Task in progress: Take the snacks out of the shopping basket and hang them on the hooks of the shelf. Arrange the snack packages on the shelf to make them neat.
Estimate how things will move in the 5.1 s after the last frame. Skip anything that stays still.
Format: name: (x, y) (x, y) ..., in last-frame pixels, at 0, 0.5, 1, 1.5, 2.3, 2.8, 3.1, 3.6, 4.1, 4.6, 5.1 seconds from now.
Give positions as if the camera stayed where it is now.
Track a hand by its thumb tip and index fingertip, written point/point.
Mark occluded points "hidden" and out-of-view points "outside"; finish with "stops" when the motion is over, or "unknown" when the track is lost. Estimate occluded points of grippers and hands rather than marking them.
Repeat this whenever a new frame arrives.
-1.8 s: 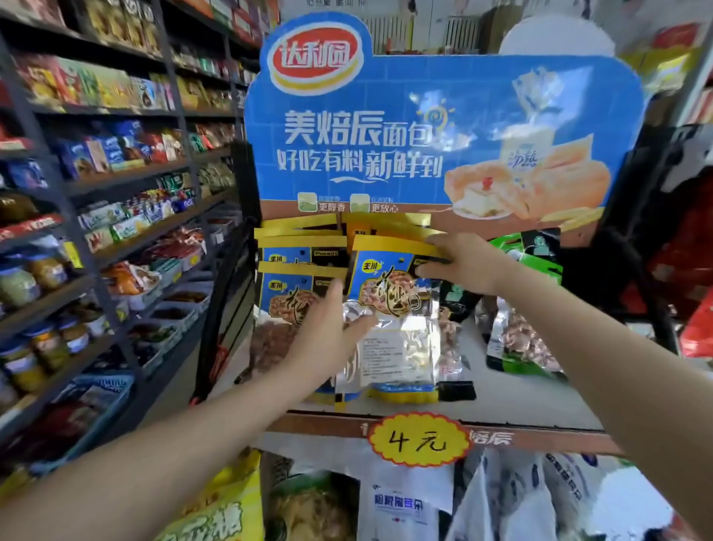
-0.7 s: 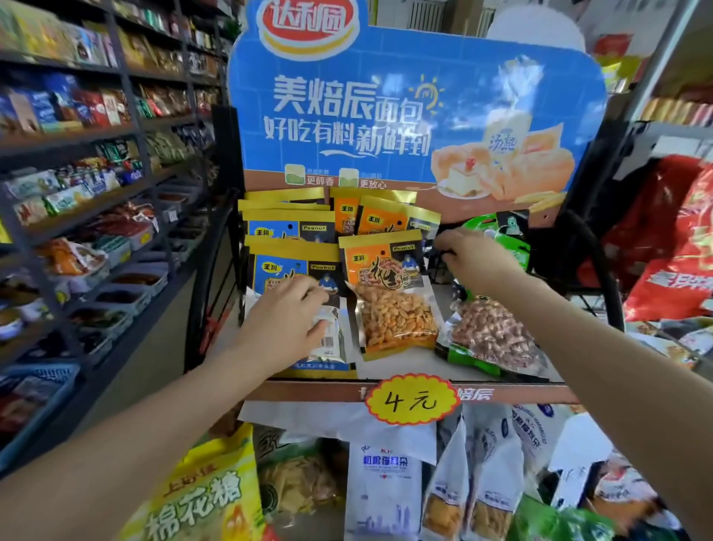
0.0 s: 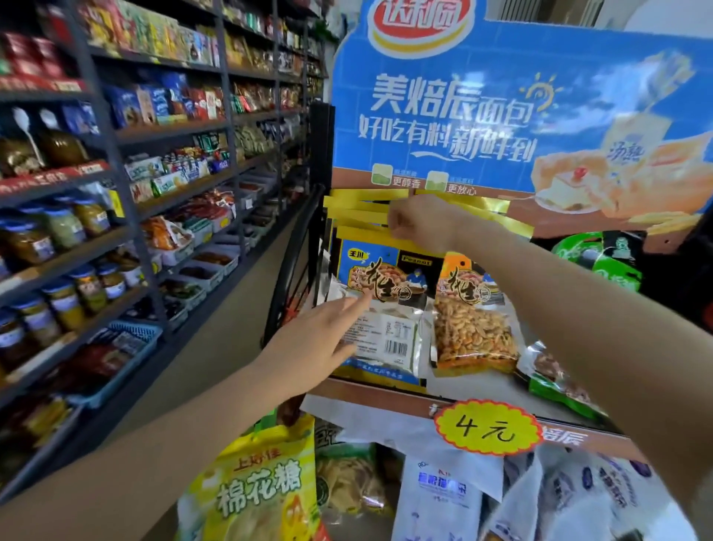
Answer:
blue and gold peanut packet: (381, 307) (392, 293) (381, 302) (361, 272) (380, 319) stops
left hand: (364, 338)/(375, 285) (415, 355)/(376, 281) (391, 352)/(363, 290) (376, 328)/(357, 259) (443, 434)/(455, 393) outside outside outside outside outside outside
right hand: (393, 229)/(392, 225) (420, 226)/(412, 233) (411, 254)/(403, 236) (389, 183)/(391, 186) (490, 303)/(497, 292) outside unknown

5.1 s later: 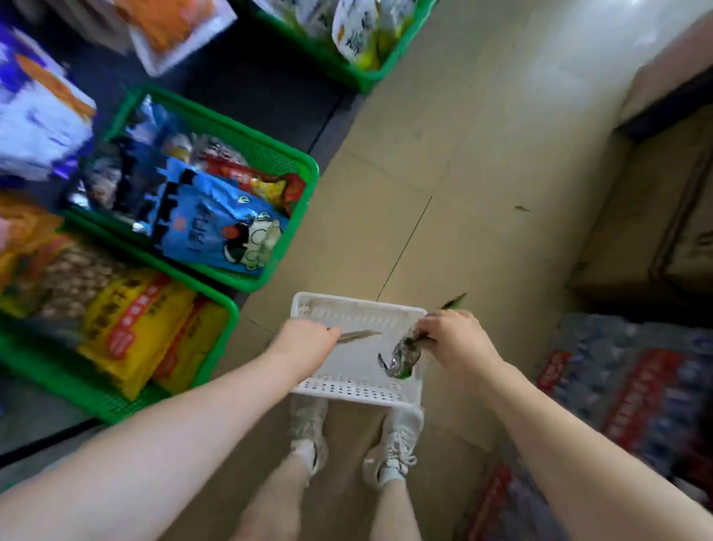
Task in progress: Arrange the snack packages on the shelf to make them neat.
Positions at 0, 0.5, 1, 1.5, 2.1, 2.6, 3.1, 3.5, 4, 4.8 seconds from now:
orange and gold peanut packet: (351, 336) outside hidden hidden hidden hidden hidden hidden hidden hidden
green and black peanut packet: (412, 346) outside hidden hidden hidden hidden hidden hidden hidden hidden
left hand: (310, 338)/(326, 330) outside unknown

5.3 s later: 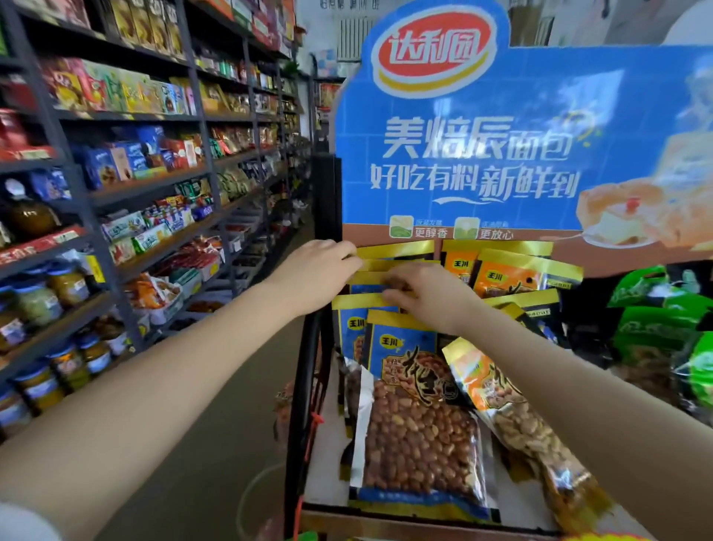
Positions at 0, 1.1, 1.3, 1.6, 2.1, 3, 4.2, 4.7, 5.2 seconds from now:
blue and gold peanut packet: (420, 415) (422, 419) (417, 423) (400, 402) (400, 389) (398, 373) (397, 362) (396, 369) (396, 369)
blue and gold peanut packet: (359, 329) (381, 319) (381, 319) (381, 319) (388, 288) (400, 279) stops
blue and gold peanut packet: (368, 279) (374, 279) (370, 282) (373, 269) (370, 260) (387, 261) (403, 260) stops
orange and gold peanut packet: (535, 310) (535, 310) (535, 310) (535, 310) (535, 310) (535, 310) (535, 310) (535, 310) (491, 267)
orange and gold peanut packet: (524, 424) (524, 424) (524, 424) (524, 424) (524, 424) (524, 424) (562, 397) (576, 423) (561, 379)
orange and gold peanut packet: (518, 276) (518, 276) (518, 276) (518, 276) (518, 276) (518, 276) (518, 276) (518, 276) (505, 249)
left hand: (348, 269)/(359, 256) (413, 414)/(416, 368) (430, 456)/(425, 370) (408, 434)/(387, 359) (406, 452)/(409, 361) (399, 439)/(423, 358) (500, 420)/(476, 364) (582, 475)/(486, 363) (538, 422)/(474, 331)
right hand: (381, 289)/(382, 282) (388, 270)/(389, 254) (390, 285)/(380, 260) (408, 266)/(393, 237) (393, 275)/(396, 273) (400, 239)/(387, 241) (520, 311)/(527, 304) (511, 346)/(501, 325) (524, 276)/(527, 243)

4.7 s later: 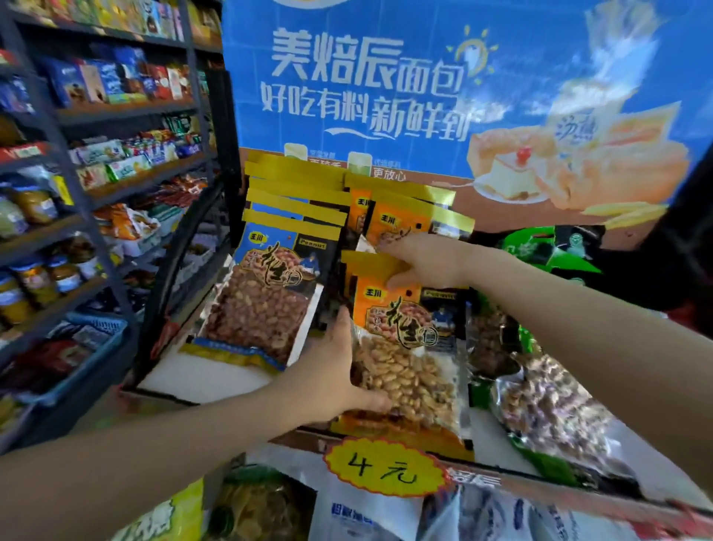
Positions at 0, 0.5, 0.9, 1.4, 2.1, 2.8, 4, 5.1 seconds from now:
orange and gold peanut packet: (354, 273) (385, 210) (397, 220) stops
orange and gold peanut packet: (407, 355) (405, 315) (404, 313) (385, 312) (401, 309) (402, 310) (432, 314) (432, 314)
orange and gold peanut packet: (410, 221) (393, 189) (386, 188) (381, 191) (413, 197) (394, 191) (419, 198) (419, 198)
green and black peanut packet: (555, 402) (555, 402) (555, 402) (555, 402) (555, 402) (555, 402) (556, 377) (551, 377)
green and black peanut packet: (490, 335) (490, 335) (490, 335) (490, 335) (490, 335) (490, 335) (579, 272) (564, 261)
left hand: (398, 399)/(351, 297) (382, 353)/(345, 266) (390, 352)/(348, 259) (381, 350)/(338, 261) (395, 348)/(351, 258) (390, 349)/(360, 254) (574, 378)/(493, 279) (587, 370)/(511, 296)
right hand: (380, 285)/(383, 267) (398, 216)/(419, 187) (408, 196)/(403, 203) (410, 172)/(394, 167) (444, 179)/(425, 186) (409, 187)/(417, 187) (614, 301)/(610, 292) (560, 246)/(547, 234)

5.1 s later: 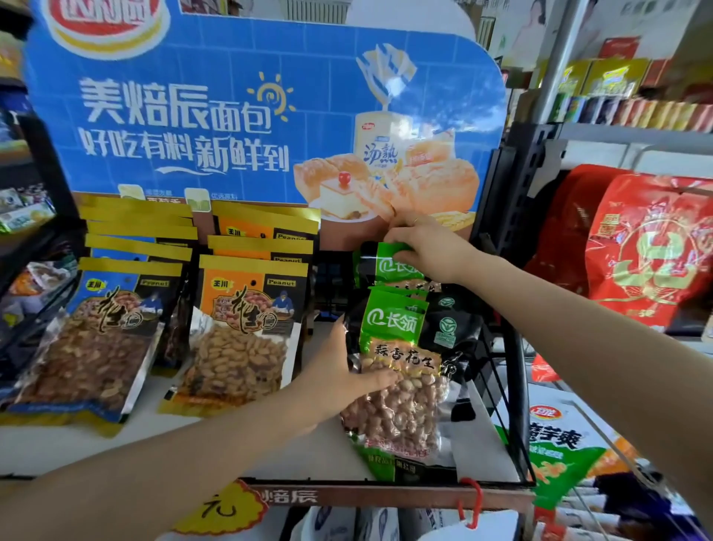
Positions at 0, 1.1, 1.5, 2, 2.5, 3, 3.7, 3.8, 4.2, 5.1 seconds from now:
green and black peanut packet: (401, 379) (405, 382) (395, 386) (395, 386) (395, 386) (395, 386) (390, 380) (390, 378) (411, 369) (402, 379)
green and black peanut packet: (401, 270) (414, 268) (404, 267) (428, 271) (418, 266) (407, 269) stops
green and black peanut packet: hidden (366, 268) (359, 275) (375, 256) (360, 254) (363, 271) (363, 267) stops
left hand: (402, 369)/(352, 309) (394, 361)/(382, 333) (342, 284)/(346, 279) (338, 280)/(361, 274) (353, 283)/(355, 271) (350, 282)/(358, 273) (366, 333)/(346, 328) (367, 397)/(360, 372) (385, 392)/(373, 362) (375, 426)/(355, 355)
right hand: (394, 257)/(386, 247) (388, 218)/(389, 216) (420, 233)/(415, 231) (429, 267)/(442, 265) (417, 250)/(422, 253) (401, 254)/(401, 247) (410, 288)/(404, 279) (414, 291)/(410, 286) (440, 259)/(444, 264) (399, 235)/(383, 232)

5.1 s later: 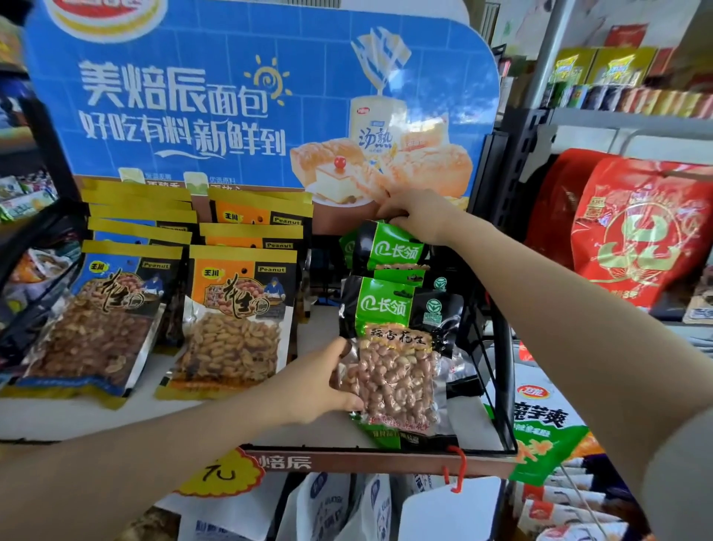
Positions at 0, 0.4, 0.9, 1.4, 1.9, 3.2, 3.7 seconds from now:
green and black peanut packet: (396, 359) (395, 359) (379, 359) (390, 358) (394, 357) (393, 370) (393, 370)
left hand: (368, 400)/(350, 335) (371, 398)/(357, 339) (349, 406)/(344, 352) (360, 396)/(355, 338) (359, 395)/(354, 334) (332, 255)/(338, 242) (347, 227)/(342, 227)
right hand: (393, 219)/(378, 216) (408, 222)/(401, 223) (394, 249)/(395, 252) (398, 254)/(391, 253) (389, 301)/(390, 266) (406, 224)/(400, 208) (392, 231)/(382, 229)

